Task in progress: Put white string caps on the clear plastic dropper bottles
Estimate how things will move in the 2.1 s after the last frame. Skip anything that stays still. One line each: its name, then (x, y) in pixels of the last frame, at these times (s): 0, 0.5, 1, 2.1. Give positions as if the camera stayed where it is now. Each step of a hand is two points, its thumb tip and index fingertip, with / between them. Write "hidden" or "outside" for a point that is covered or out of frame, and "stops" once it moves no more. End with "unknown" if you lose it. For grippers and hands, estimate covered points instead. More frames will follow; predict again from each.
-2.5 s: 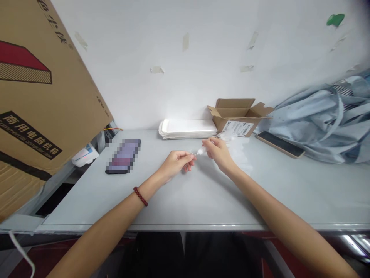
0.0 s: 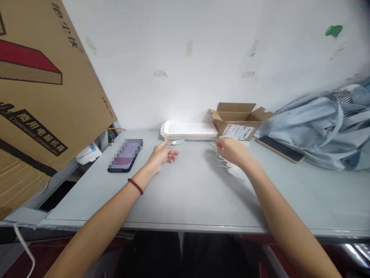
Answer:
left hand: (173, 150)/(167, 141) (176, 151)/(169, 142) (186, 151)/(187, 150) (189, 154)/(190, 159)
right hand: (221, 149)/(218, 149) (228, 156)/(221, 154) (203, 154)/(200, 150) (198, 157)/(196, 154)

